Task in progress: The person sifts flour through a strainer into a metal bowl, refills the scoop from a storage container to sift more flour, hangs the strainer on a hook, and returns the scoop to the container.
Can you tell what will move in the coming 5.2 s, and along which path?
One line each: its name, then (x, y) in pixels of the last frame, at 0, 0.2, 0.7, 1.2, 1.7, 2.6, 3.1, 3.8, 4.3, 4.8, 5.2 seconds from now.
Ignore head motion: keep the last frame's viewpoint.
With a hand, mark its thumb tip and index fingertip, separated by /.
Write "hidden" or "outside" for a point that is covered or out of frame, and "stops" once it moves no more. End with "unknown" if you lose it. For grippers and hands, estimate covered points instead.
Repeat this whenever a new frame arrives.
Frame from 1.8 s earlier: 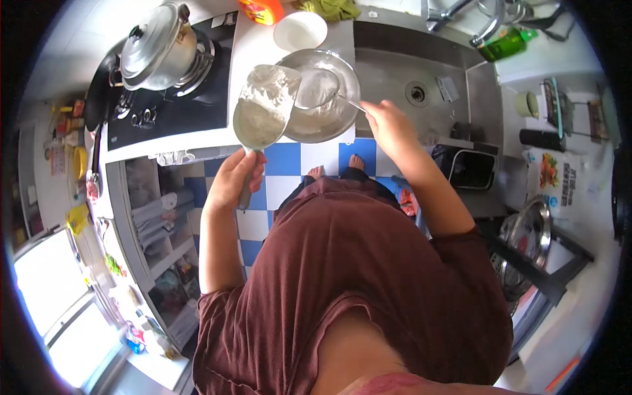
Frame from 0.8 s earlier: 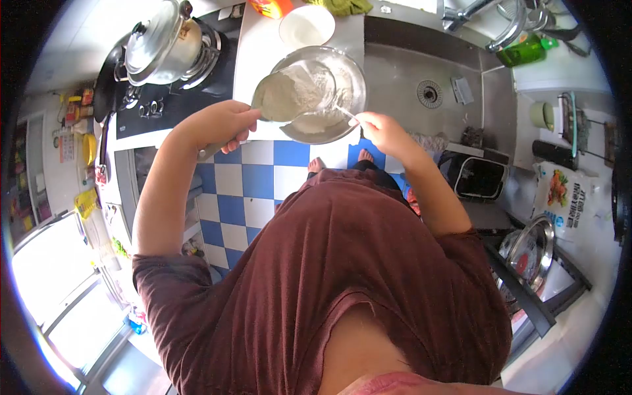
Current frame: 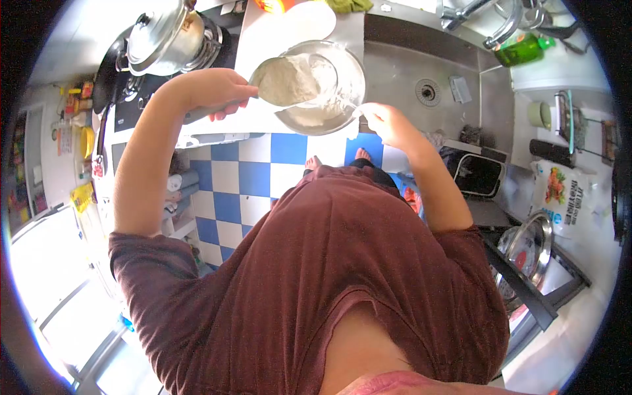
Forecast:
green plastic scoop: (281, 82) (282, 82) (279, 80) (279, 77) (281, 79) (278, 75) (277, 72) (276, 71) (279, 75) (283, 72) (280, 69)
left hand: (255, 91)/(238, 107) (254, 91)/(236, 106) (251, 88)/(232, 102) (249, 85)/(229, 99) (250, 86)/(229, 99) (245, 84)/(224, 89) (241, 82)/(223, 85) (243, 79)/(222, 84) (246, 76)/(231, 70) (246, 74)/(234, 58) (243, 72)/(231, 57)

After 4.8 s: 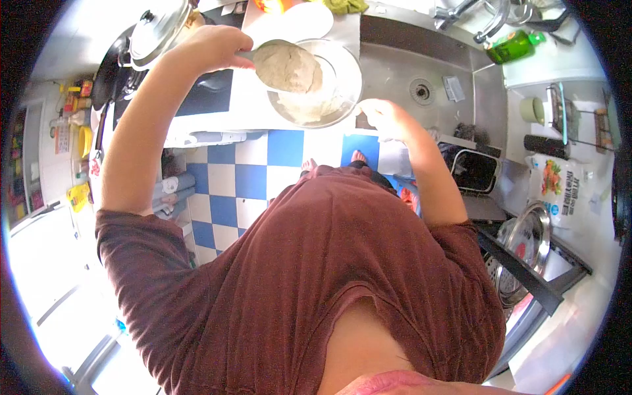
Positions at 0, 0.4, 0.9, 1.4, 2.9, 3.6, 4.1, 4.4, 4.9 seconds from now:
green plastic scoop: (282, 65) (279, 62) (275, 60) (270, 59) (267, 57) (271, 59) stops
left hand: (247, 66)/(236, 52) (245, 65)/(233, 51) (241, 62)/(231, 47) (237, 62)/(225, 47) stops

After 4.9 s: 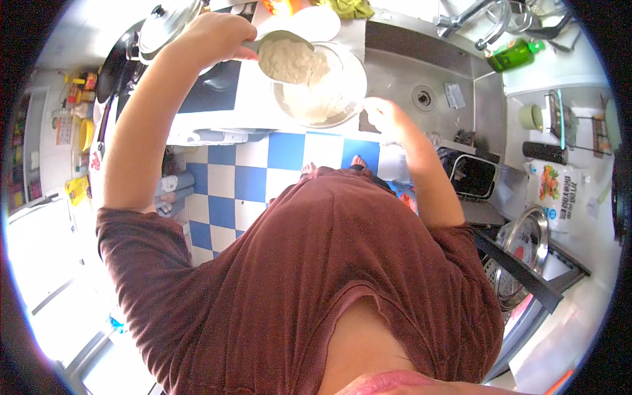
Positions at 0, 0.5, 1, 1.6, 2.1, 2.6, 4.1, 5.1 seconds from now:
green plastic scoop: (284, 56) (283, 56) (282, 57) (280, 55) (277, 53) (271, 53) (266, 61) (283, 62)
left hand: (247, 57)/(243, 39) (247, 56)/(242, 40) (247, 60)/(242, 41) (245, 58)/(239, 40) (242, 58)/(233, 43) (236, 64)/(224, 53) (233, 83)/(220, 77) (251, 66)/(239, 52)

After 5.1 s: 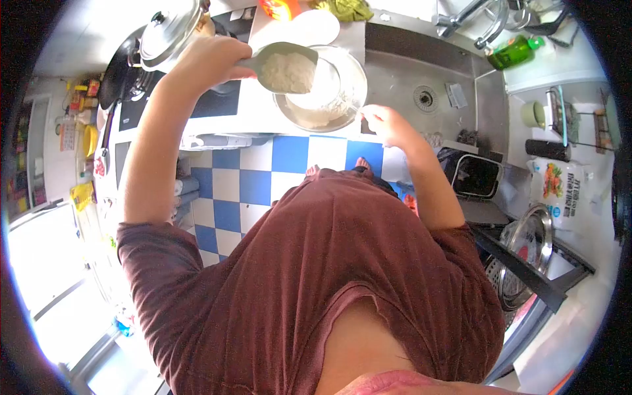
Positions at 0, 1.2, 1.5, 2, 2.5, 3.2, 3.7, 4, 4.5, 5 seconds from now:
green plastic scoop: (282, 67) (293, 62) (292, 60) (283, 44) (274, 57) (269, 63) (266, 62) (267, 63) (264, 62) (262, 62)
metal mesh strainer: (313, 83) (318, 79) (316, 79) (312, 82) (317, 86) (316, 90) (325, 83) (319, 91) (324, 86) (326, 81)
left hand: (251, 73)/(239, 59) (262, 67)/(256, 49) (263, 66)/(256, 48) (255, 62)/(238, 47) (254, 93)/(240, 96) (253, 103)/(244, 105) (252, 103)/(243, 104) stops
right hand: (367, 115)/(362, 119) (368, 117)/(362, 119) (365, 118)/(360, 119) (366, 118)/(359, 119) (369, 120)/(362, 121) (369, 124)/(362, 124) (370, 126)/(365, 127) (369, 128)/(365, 129) (371, 128)/(366, 130) (373, 123)/(368, 127)

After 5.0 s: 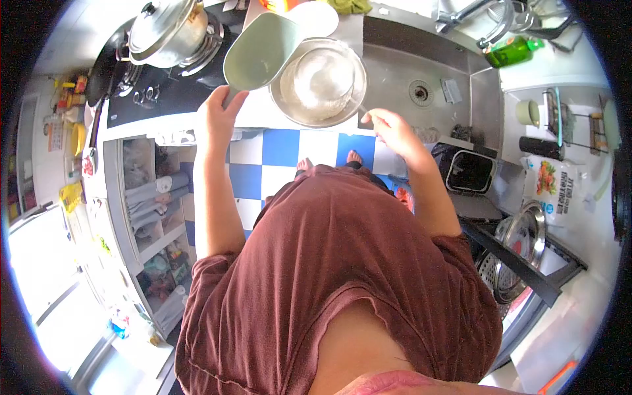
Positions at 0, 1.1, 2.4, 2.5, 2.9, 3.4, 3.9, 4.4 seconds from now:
green plastic scoop: (260, 53) (259, 60) (275, 67) (275, 66) (283, 61) (298, 69) (300, 78) (295, 76)
metal mesh strainer: (325, 75) (340, 48) (338, 55) (340, 53) (351, 53) (367, 47) (363, 42) (359, 40)
left hand: (245, 94)/(236, 96) (243, 100)/(234, 105) (261, 105)/(251, 104) (262, 103)/(251, 103) (264, 98)/(253, 97) (278, 106)/(265, 102) (284, 115)/(263, 106) (280, 113)/(260, 104)
right hand: (373, 119)/(367, 122) (395, 106)/(387, 104) (395, 109)/(387, 106) (395, 110)/(388, 106) (402, 121)/(395, 117) (420, 138)/(415, 126) (423, 135)/(416, 123) (421, 129)/(412, 119)

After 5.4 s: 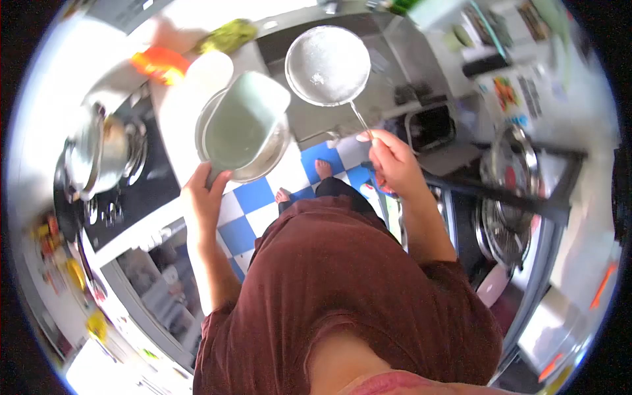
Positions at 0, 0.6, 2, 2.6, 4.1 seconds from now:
green plastic scoop: (244, 123) (335, 103) (241, 112) (232, 114) (175, 161)
metal mesh strainer: (328, 66) (437, 125) (348, 40) (324, 52) (233, 127)
left hand: (228, 173)/(212, 171) (301, 134)/(288, 124) (226, 159)/(217, 166) (225, 164)/(216, 170) (191, 207)/(189, 210)
right hand: (374, 145)/(360, 140) (425, 160)/(428, 155) (383, 115)/(366, 108) (371, 114)/(359, 106) (299, 135)/(292, 131)

